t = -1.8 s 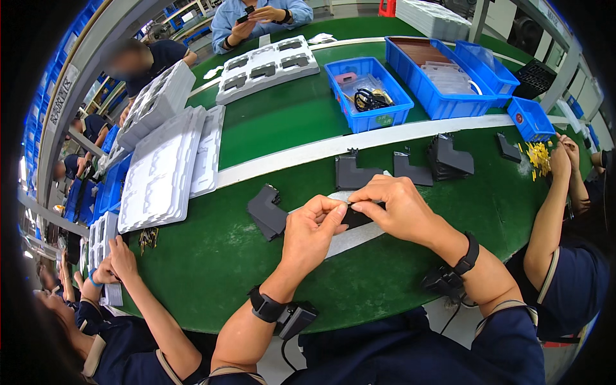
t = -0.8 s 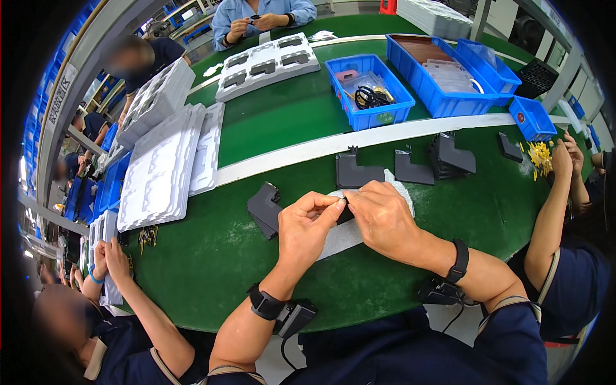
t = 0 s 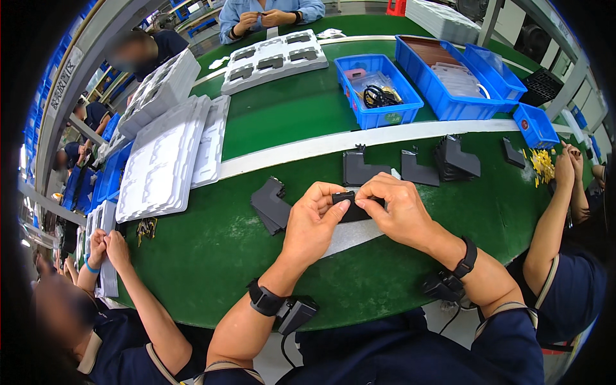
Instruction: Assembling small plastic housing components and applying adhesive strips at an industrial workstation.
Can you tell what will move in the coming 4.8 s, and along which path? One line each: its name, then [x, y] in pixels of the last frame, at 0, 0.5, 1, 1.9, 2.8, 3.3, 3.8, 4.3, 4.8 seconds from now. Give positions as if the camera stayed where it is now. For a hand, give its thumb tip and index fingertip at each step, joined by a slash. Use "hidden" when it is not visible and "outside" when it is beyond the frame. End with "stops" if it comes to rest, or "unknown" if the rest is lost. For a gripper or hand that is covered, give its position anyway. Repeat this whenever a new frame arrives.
black L-shaped flat part: [353, 208] [279, 203] [265, 200] stops
black L-shaped flat part: [359, 169] [359, 169] [359, 171] [361, 210] [365, 213] [362, 211] [353, 210] stops
left hand: [348, 204]/[344, 192] [283, 180]/[266, 163] [283, 210]/[287, 177] [347, 204]/[347, 199] [354, 204]/[354, 202] [349, 201]/[351, 200] [346, 201]/[345, 200] [347, 202]/[343, 194] [350, 203]/[346, 193]
right hand: [362, 202]/[364, 200] [374, 183]/[377, 166] [376, 189]/[374, 170] [365, 200]/[364, 192] [368, 206]/[371, 202] [364, 203]/[362, 196] [360, 204]/[358, 198] [363, 199]/[365, 193] [364, 197]/[366, 195]

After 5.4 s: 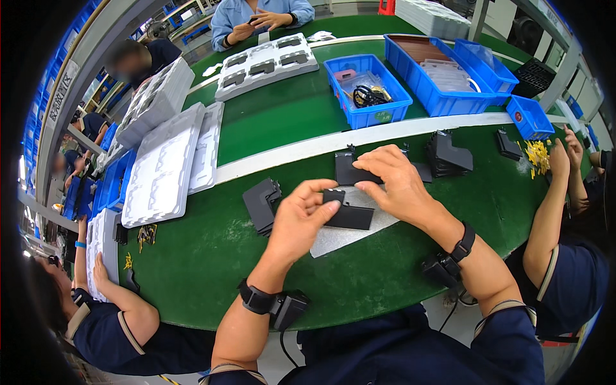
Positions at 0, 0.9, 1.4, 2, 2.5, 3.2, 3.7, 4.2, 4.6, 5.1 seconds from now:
black L-shaped flat part: [344, 214] [265, 209] [263, 206] [259, 202] [259, 202] [259, 202] [259, 202] [259, 202] [259, 202] hidden
black L-shaped flat part: [350, 171] [350, 171] [349, 179] [354, 208] [353, 208] [354, 209] [347, 208] [345, 205] [347, 207] [265, 206]
left hand: [337, 206]/[334, 186] [259, 178]/[258, 170] [305, 190]/[293, 163] [339, 202]/[340, 196] [335, 201]/[339, 196] [342, 200]/[343, 203] [339, 200]/[339, 198] [340, 201]/[336, 195] [344, 203]/[341, 195] [259, 172]/[258, 166]
right hand: [362, 185]/[361, 166] [364, 188]/[363, 173] [363, 195]/[365, 188] [357, 197]/[354, 192] [360, 195]/[357, 191] [357, 202]/[354, 195] [352, 201]/[351, 196] [351, 201]/[352, 192] [354, 202]/[358, 197] [363, 185]/[364, 167]

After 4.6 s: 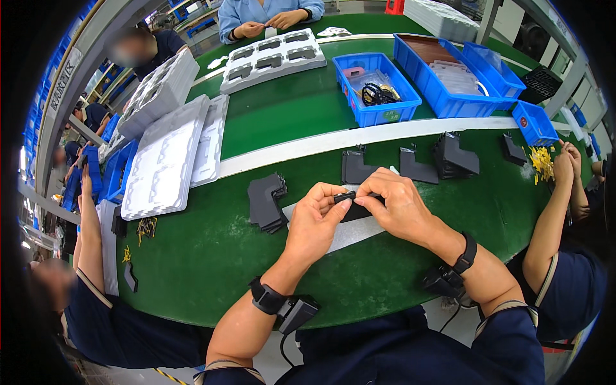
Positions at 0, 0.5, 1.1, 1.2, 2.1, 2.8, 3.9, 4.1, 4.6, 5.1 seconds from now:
black L-shaped flat part: [353, 206] [273, 203] [265, 201] stops
black L-shaped flat part: [356, 169] [356, 169] [357, 186] [354, 203] [361, 209] [359, 208] [353, 209] [352, 207] [353, 205] [327, 208]
left hand: [350, 202]/[347, 193] [265, 167]/[264, 161] [330, 193]/[319, 172] [340, 198]/[331, 179] [339, 200]/[347, 196] [348, 196]/[348, 195] [347, 198]/[347, 198] [346, 197]/[344, 193] [350, 203]/[345, 191] [321, 186]/[310, 160]
right hand: [361, 201]/[365, 196] [370, 184]/[372, 166] [372, 193]/[376, 185] [368, 200]/[373, 194] [371, 194]/[360, 189] [366, 198]/[365, 195] [359, 202]/[357, 194] [361, 199]/[358, 191] [361, 199]/[363, 193] [364, 186]/[366, 174]

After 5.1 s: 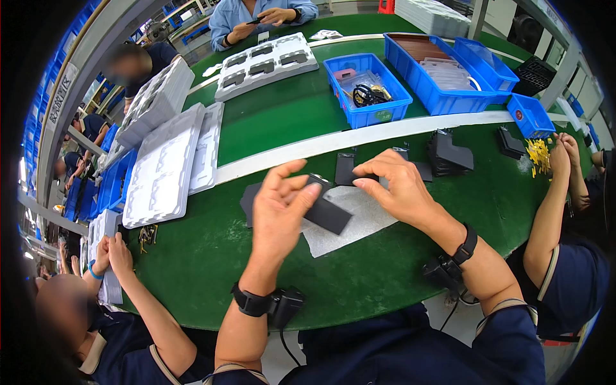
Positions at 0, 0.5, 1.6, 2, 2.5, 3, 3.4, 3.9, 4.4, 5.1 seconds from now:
black L-shaped flat part: [322, 210] [264, 207] [253, 202] [253, 202] [253, 202] [253, 202] [253, 202] [253, 202] [253, 202] hidden
black L-shaped flat part: [346, 171] [351, 172] [353, 206] [356, 205] [355, 209] [351, 206] [347, 206] [349, 203] [337, 212] [264, 206]
black L-shaped flat part: [422, 170] [422, 170] [422, 170] [422, 170] [422, 170] [422, 170] [422, 170] [422, 170] [411, 173] [400, 175]
left hand: [315, 188]/[304, 163] [251, 169]/[244, 162] [339, 198]/[340, 193] [337, 195]/[340, 193] [345, 201]/[346, 198] [340, 198]/[340, 194] [341, 199]/[340, 196] [344, 201]/[339, 190] [328, 190]/[322, 167] [246, 168]/[240, 160]
right hand: [359, 187]/[360, 174] [368, 185]/[369, 171] [360, 194]/[356, 189] [360, 195]/[358, 188] [358, 198]/[359, 196] [354, 197]/[353, 193] [354, 200]/[350, 191] [356, 196]/[360, 191] [379, 170]/[384, 147] [405, 184]/[400, 162]

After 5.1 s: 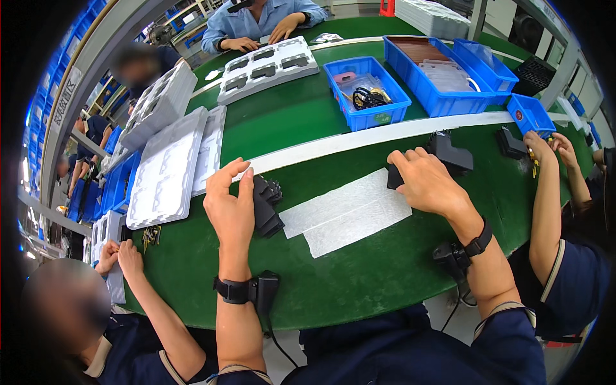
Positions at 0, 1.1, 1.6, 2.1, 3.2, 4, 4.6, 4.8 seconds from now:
black L-shaped flat part: [398, 177] [356, 210] [355, 208] [355, 211] [345, 204] [355, 215] [336, 232] [299, 220]
left hand: [247, 172]/[241, 164] [344, 205]/[345, 196] [339, 199]/[342, 197] [347, 204]/[348, 204] [338, 199]/[335, 195] [348, 209]/[345, 199] [338, 203]/[340, 195] [301, 187]/[302, 182]
right hand: [403, 186]/[398, 164] [361, 197]/[358, 192] [364, 196]/[359, 193] [359, 201]/[363, 200] [353, 197]/[351, 191] [364, 207]/[364, 201] [443, 133]/[461, 157] [437, 137]/[455, 162]

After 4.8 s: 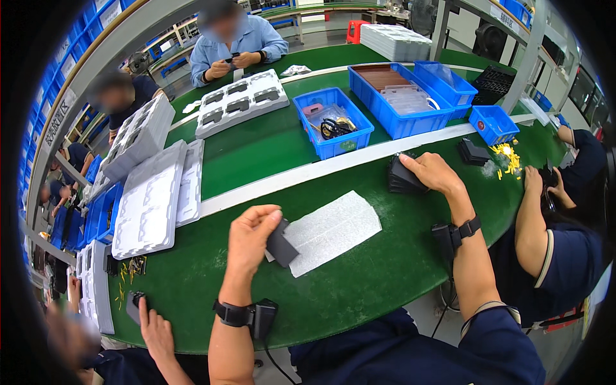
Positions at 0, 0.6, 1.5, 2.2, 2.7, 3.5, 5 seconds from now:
black L-shaped flat part: [279, 244] [234, 251] hidden hidden [245, 243] stops
tall stack of black L-shaped parts: [407, 175] [371, 192] stops
short stack of black L-shaped parts: [474, 153] [474, 153] [464, 156] [393, 181] [397, 179] [404, 177] [404, 177]
black L-shaped flat part: hidden [370, 188] [370, 188] [370, 188] [368, 187] [321, 228] [325, 232]
left hand: [279, 214]/[280, 209] [238, 221]/[237, 224] [260, 209]/[257, 205] [268, 214]/[266, 210] [308, 227]/[306, 220] [306, 224]/[304, 219] [314, 227]/[314, 225]
right hand: [401, 157]/[421, 177] [391, 155]/[394, 166] [459, 140]/[471, 156] [392, 167]/[404, 164] [375, 201]/[375, 178] [322, 222]/[326, 208] [324, 222]/[324, 217]

